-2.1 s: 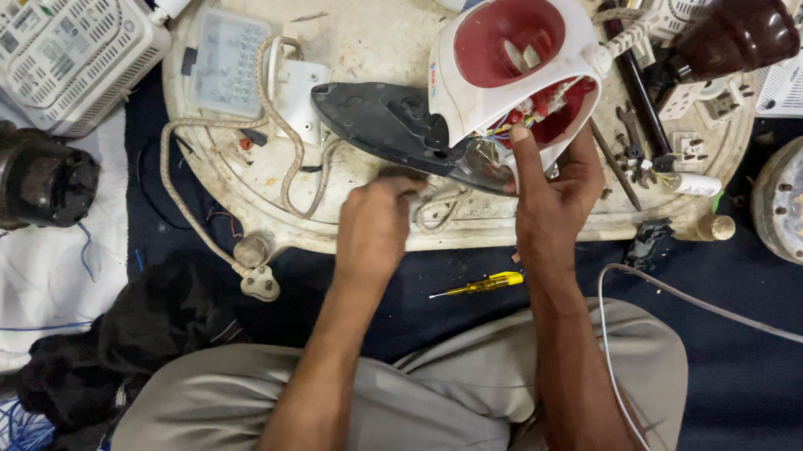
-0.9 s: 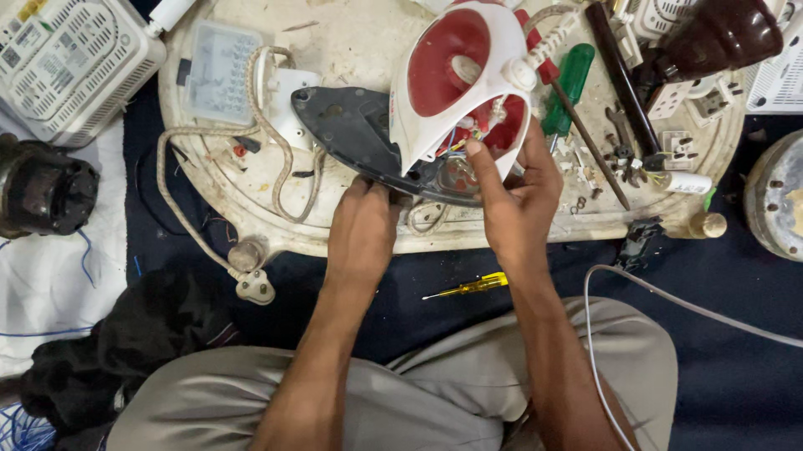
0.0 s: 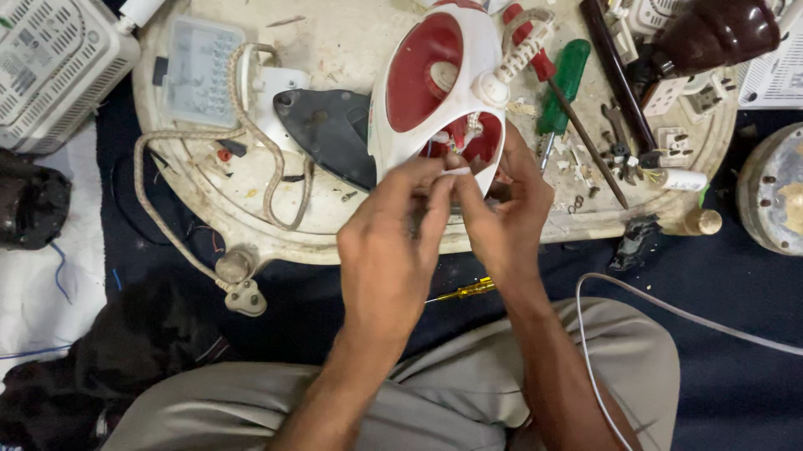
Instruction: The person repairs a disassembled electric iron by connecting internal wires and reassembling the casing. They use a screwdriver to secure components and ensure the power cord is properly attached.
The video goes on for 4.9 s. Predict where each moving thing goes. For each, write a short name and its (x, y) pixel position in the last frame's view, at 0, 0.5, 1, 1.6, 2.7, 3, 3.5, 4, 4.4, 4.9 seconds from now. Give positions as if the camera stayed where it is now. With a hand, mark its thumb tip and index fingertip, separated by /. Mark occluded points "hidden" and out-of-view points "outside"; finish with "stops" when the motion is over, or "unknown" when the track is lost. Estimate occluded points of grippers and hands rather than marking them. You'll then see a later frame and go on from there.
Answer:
red and white iron casing: (438, 100) (433, 105) (427, 105) (427, 105) (424, 106) (423, 107) (421, 107) (423, 104) (436, 98) (445, 102)
small white plastic cord clamp: (454, 172) (444, 170) (443, 168) (441, 165) (439, 161) (435, 157) (433, 156) (434, 154) (439, 153) (445, 151)
left hand: (445, 183)/(437, 159) (435, 180)/(424, 164) (428, 175)/(420, 159) (426, 174)/(420, 161) (424, 178)/(419, 155) (425, 175)/(420, 157) (421, 166)/(413, 157) (418, 170)/(417, 152) (425, 192)/(428, 147) (457, 292)/(463, 290)
right hand: (454, 159)/(478, 115) (449, 171)/(482, 119) (447, 175)/(482, 123) (445, 174)/(482, 123) (433, 177)/(477, 123) (441, 170)/(475, 123) (440, 170)/(474, 125) (437, 166)/(463, 122) (445, 157)/(474, 116) (452, 154)/(484, 108)

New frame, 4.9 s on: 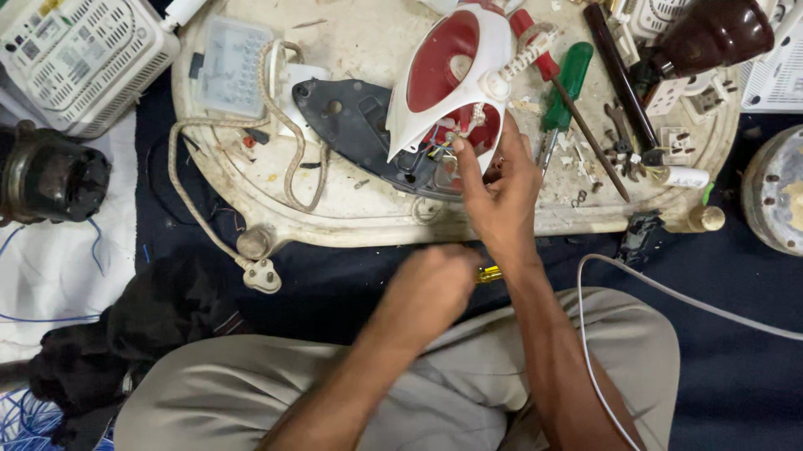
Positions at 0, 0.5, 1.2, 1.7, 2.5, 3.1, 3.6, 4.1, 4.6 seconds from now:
red and white iron casing: (453, 93) (453, 87) (451, 87) (453, 90) (452, 91) (452, 92) (457, 92) (463, 90) (470, 90)
yellow tester screwdriver: (486, 273) (488, 261) (422, 190) (432, 187) (432, 181) (432, 180) (435, 169) (434, 158) (436, 153)
left hand: (462, 276)/(468, 275) (460, 281)/(459, 265) (424, 196)/(403, 186) (426, 201)/(407, 195) (427, 206)/(408, 197) (429, 200)/(412, 192) (429, 220)/(427, 178) (429, 204)/(425, 174) (432, 192)/(428, 160)

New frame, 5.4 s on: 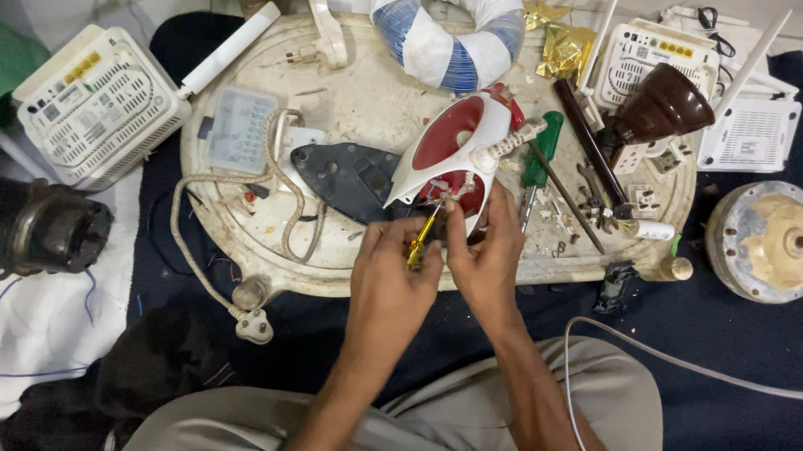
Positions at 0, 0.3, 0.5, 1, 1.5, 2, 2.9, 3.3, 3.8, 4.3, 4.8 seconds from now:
yellow tester screwdriver: (422, 237) (420, 224) (426, 224) (431, 214) (435, 211) (419, 222) (435, 217) (427, 219) (418, 244) (432, 218) (438, 216)
left hand: (433, 247)/(424, 222) (418, 242)/(415, 213) (430, 238)/(421, 223) (419, 248)/(419, 211) (419, 246)/(422, 210) (413, 261)/(416, 210) (432, 234)/(424, 208) (427, 234)/(422, 228) (419, 221)/(442, 230) (432, 234)/(426, 224) (434, 222)/(445, 233)

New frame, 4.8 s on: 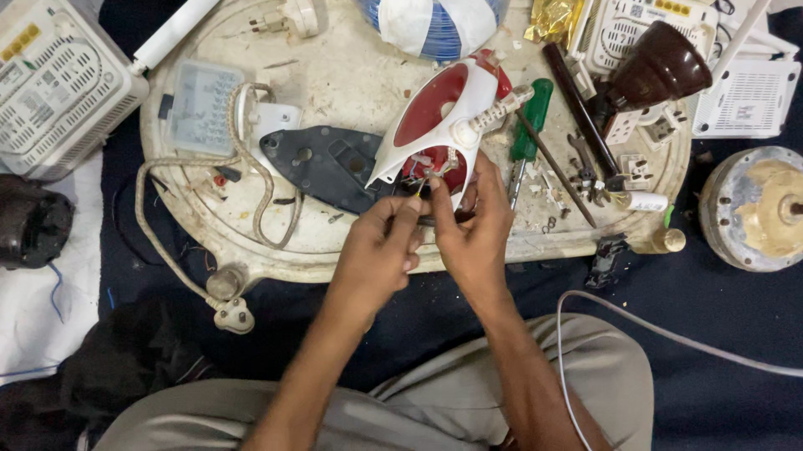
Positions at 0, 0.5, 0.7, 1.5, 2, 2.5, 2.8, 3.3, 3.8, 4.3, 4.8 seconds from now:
red and white iron casing: (439, 132) (430, 134) (434, 135) (436, 133) (436, 133) (435, 130) (429, 126) (428, 124) (426, 127) (428, 131) (409, 138)
dark grey iron base plate: (334, 168) (334, 168) (334, 168) (334, 168) (334, 168) (334, 168) (334, 171) (336, 168) (334, 172) (330, 173) (322, 197)
yellow tester screwdriver: (417, 197) (408, 201) (412, 202) (395, 197) (401, 279) (394, 308) stops
left hand: (417, 203)/(430, 214) (418, 201)/(415, 213) (418, 212)/(408, 215) (394, 202)/(407, 231) (393, 282)/(388, 281) (346, 243)/(343, 221) (371, 239)/(382, 230) (395, 237)/(402, 226) (405, 246)/(393, 241) (408, 202)/(409, 190) (417, 211)/(422, 195)
right hand: (435, 180)/(462, 142) (433, 185)/(456, 144) (435, 184)/(457, 146) (434, 178)/(459, 141) (435, 182)/(457, 142) (430, 181)/(457, 140) (422, 194)/(453, 138) (422, 193)/(450, 139) (419, 205)/(447, 145) (422, 201)/(448, 149) (426, 205)/(439, 153)

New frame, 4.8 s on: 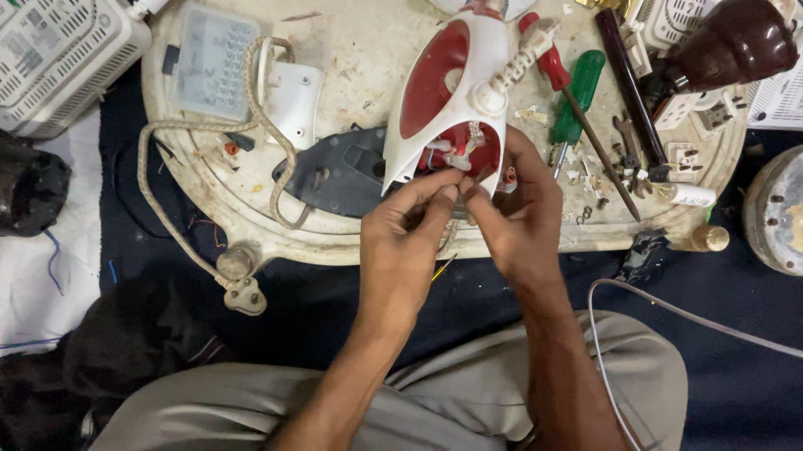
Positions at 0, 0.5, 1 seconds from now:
red and white iron casing: (449, 109) (465, 94) (485, 83)
small white plastic cord clamp: (458, 160) (474, 154) (490, 138)
left hand: (452, 193)/(458, 175) (463, 195)/(473, 172) (475, 199)/(486, 163)
right hand: (462, 186)/(483, 128) (482, 181)/(498, 122) (488, 192)/(523, 111)

